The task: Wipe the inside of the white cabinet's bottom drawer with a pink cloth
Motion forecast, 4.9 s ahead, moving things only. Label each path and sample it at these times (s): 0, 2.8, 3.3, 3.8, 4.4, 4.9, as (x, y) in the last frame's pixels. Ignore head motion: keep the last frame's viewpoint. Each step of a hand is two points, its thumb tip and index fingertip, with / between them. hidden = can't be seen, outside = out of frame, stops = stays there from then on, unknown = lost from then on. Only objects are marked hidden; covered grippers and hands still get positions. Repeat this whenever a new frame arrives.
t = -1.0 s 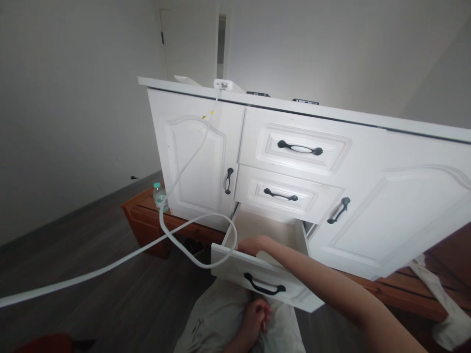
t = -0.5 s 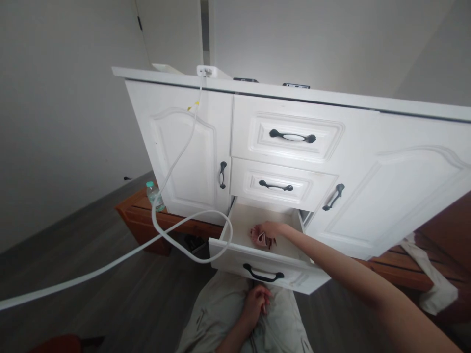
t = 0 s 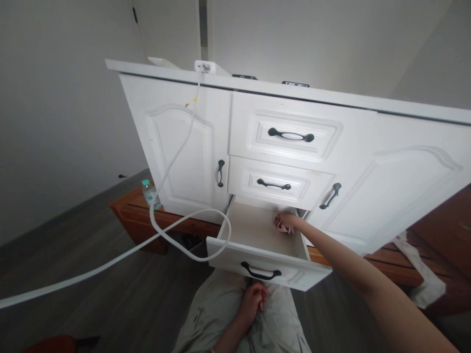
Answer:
pink cloth: (283, 227) hidden (296, 248) (354, 325) (295, 277) (285, 283)
white bottom drawer with black handle: (263, 253) (263, 253) (263, 253) (261, 244) (263, 216) (263, 216)
left hand: (263, 294)/(266, 293) (263, 293)/(267, 292) (259, 286)/(260, 283) (262, 263)/(255, 259) (264, 216)/(262, 219) (258, 257)/(257, 260)

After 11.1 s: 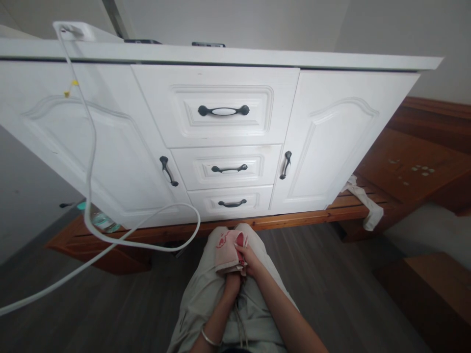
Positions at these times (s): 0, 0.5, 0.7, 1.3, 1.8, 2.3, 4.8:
pink cloth: (229, 252) (231, 251) (229, 251) (231, 257) (232, 273) (239, 313) (246, 199)
white bottom drawer with black handle: (232, 203) (232, 203) (232, 203) (232, 202) (231, 204) (232, 232) (236, 237)
right hand: (234, 245)/(233, 241) (235, 244)/(234, 241) (233, 245)/(232, 243) (232, 246)/(231, 242) (236, 265)/(234, 260) (241, 298)/(234, 284) (241, 210)/(244, 207)

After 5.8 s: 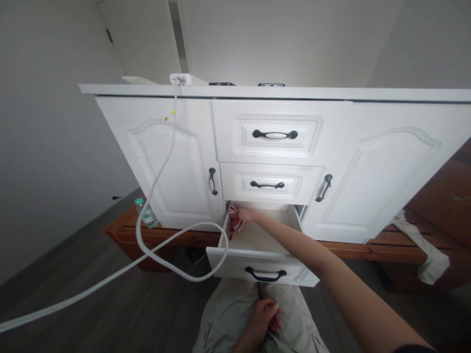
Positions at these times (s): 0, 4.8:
left hand: (278, 301)/(280, 313) (289, 88)/(268, 78)

